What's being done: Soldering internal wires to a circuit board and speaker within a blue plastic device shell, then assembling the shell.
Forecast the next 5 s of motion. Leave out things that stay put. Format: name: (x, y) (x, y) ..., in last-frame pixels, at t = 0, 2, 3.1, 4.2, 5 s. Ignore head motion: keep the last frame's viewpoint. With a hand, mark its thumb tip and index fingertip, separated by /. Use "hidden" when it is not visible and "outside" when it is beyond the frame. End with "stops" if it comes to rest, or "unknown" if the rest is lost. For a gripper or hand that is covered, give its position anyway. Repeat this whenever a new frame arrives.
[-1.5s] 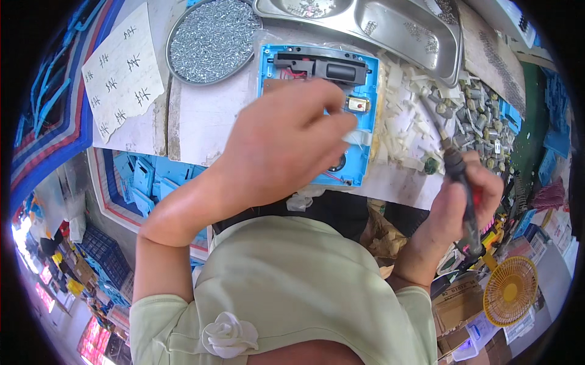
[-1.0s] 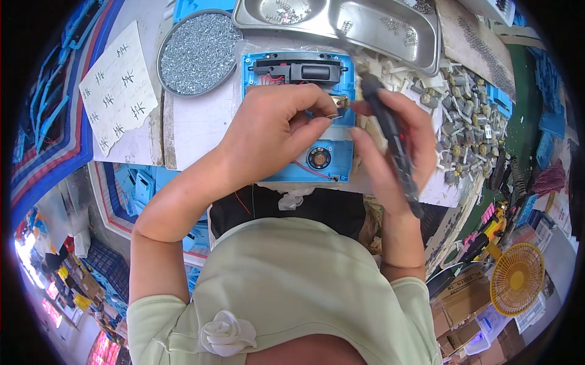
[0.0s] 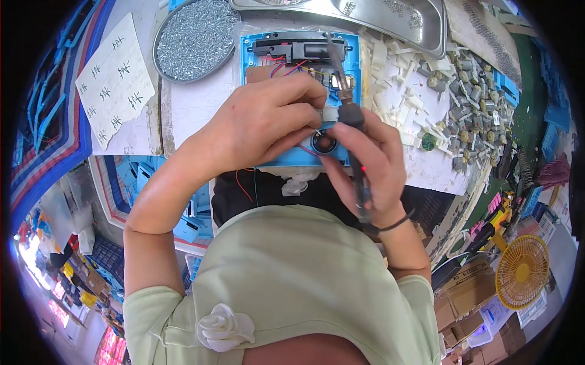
black soldering iron: (352, 125) (402, 165) (417, 165) (385, 103) (402, 162)
thin white speaker wires: (317, 131) hidden (326, 132) (331, 111) (324, 131)
right hand: (332, 155)/(337, 126) (398, 176)/(396, 153) (418, 179)/(421, 153) (366, 117)/(378, 80) (399, 172)/(392, 150)

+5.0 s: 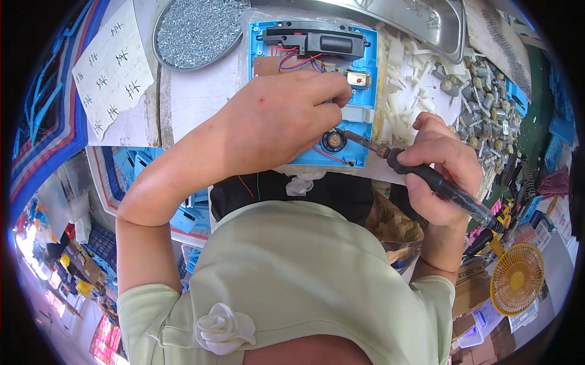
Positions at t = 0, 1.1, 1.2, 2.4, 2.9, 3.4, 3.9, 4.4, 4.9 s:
black soldering iron: (414, 168) (457, 187) (457, 185) (423, 170) (423, 173) (520, 226) (523, 274) (533, 197) (533, 197)
thin white speaker wires: (335, 129) (334, 128) (334, 129) hidden hidden hidden hidden hidden (325, 117)
left hand: (320, 127)/(324, 120) (316, 128)/(321, 120) (316, 128)/(321, 121) (315, 141)/(329, 125) (314, 142)/(328, 126) (313, 136)/(322, 126) (302, 127)/(318, 118) (308, 130)/(332, 123) (288, 115)/(307, 103)
right hand: (409, 178)/(406, 155) (436, 188)/(441, 157) (436, 188)/(441, 156) (407, 181)/(408, 156) (404, 177)/(405, 154) (512, 228)/(517, 209) (515, 266)/(516, 268) (502, 202)/(506, 191) (337, 144)/(352, 148)

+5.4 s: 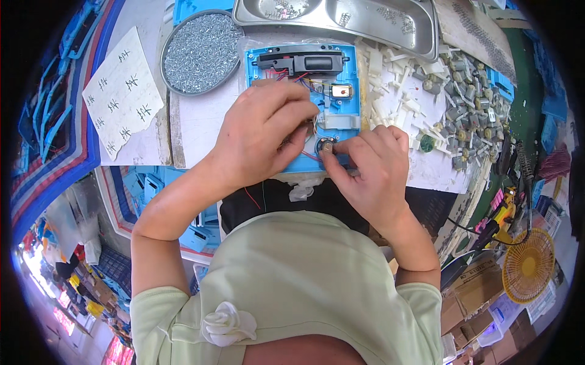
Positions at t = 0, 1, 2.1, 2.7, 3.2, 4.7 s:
left hand: (303, 130)/(318, 112) (297, 128)/(319, 114) (318, 110)/(335, 94) (316, 86)/(322, 67) (314, 85)/(336, 52) (315, 69)/(339, 13)
right hand: (330, 155)/(345, 154) (346, 130)/(366, 131) (353, 106)/(364, 92) (353, 116)/(367, 103) (531, 84)/(532, 84) unknown

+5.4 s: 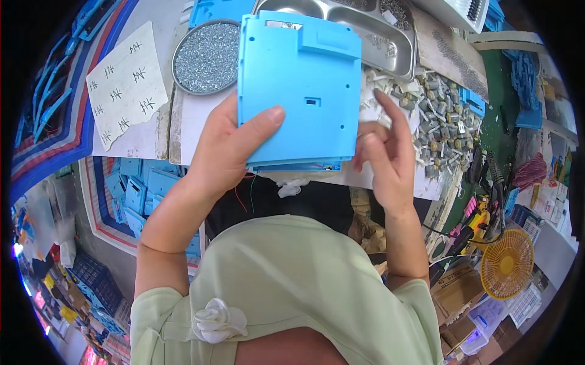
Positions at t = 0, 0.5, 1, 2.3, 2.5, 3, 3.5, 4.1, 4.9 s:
blue plastic shell cover: (300, 91) (310, 113) (301, 112) (289, 114) (296, 114) (298, 116) (297, 113) (297, 115) (292, 113)
left hand: (281, 110)/(289, 90) (289, 134)/(260, 67) (274, 137)/(250, 86) (244, 137)/(241, 108) (226, 108)/(224, 90) (233, 135)/(219, 128) (256, 172)/(241, 162) (266, 164)/(265, 135) (266, 167)/(285, 135)
right hand: (361, 130)/(383, 88) (347, 150)/(362, 117) (340, 147)/(347, 109) (327, 149)/(333, 113) (335, 143)/(339, 114) (331, 146)/(338, 111) (328, 169)/(324, 119) (325, 170)/(319, 125) (340, 99)/(351, 105)

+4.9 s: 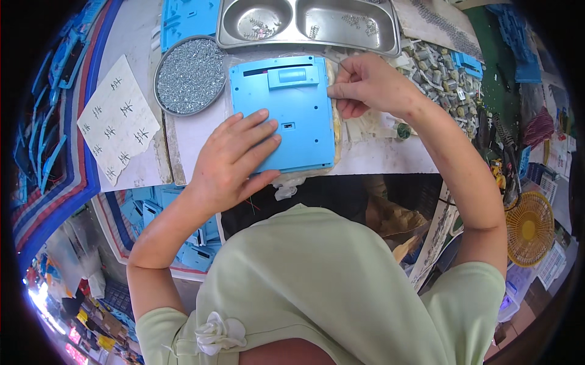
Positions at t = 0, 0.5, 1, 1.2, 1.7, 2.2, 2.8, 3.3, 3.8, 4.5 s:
left hand: (268, 174)/(279, 141) (261, 166)/(264, 128) (259, 132)/(242, 85) (258, 133)/(242, 87) (242, 97)/(252, 55) (242, 82)/(241, 44) (252, 128)/(267, 101) (252, 127)/(268, 102) (189, 89)/(185, 86) (208, 88)/(201, 97)
right hand: (327, 92)/(341, 95) (337, 99)/(346, 103) (339, 102)/(342, 99) (338, 106)/(343, 81) (276, 171)/(253, 96) (275, 170)/(258, 103) (342, 89)/(345, 73) (333, 92)/(345, 93) (213, 62)/(208, 59) (333, 56)/(335, 52)

